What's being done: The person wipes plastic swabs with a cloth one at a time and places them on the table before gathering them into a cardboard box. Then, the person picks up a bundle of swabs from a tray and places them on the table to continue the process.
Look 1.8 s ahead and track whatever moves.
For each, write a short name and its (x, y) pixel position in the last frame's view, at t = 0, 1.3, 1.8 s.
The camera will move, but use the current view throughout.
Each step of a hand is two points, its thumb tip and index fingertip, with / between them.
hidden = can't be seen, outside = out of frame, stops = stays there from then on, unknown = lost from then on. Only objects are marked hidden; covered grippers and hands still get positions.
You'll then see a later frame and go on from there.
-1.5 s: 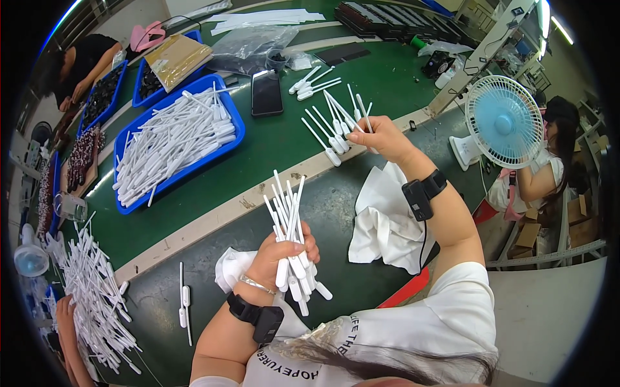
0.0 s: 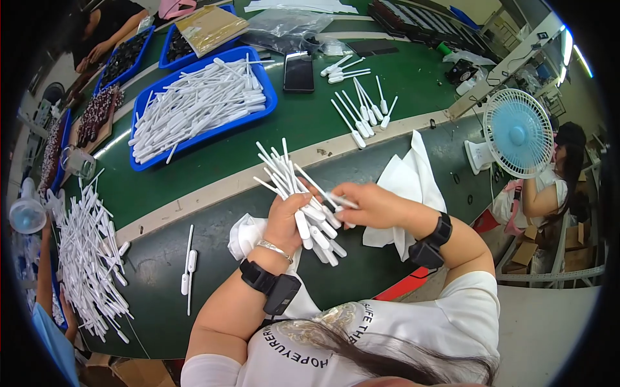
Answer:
pair of white plastic swabs: (331, 197) (363, 144) (342, 177)
right hand: (341, 213)/(336, 201) (362, 160)/(367, 151) (339, 197)/(344, 189)

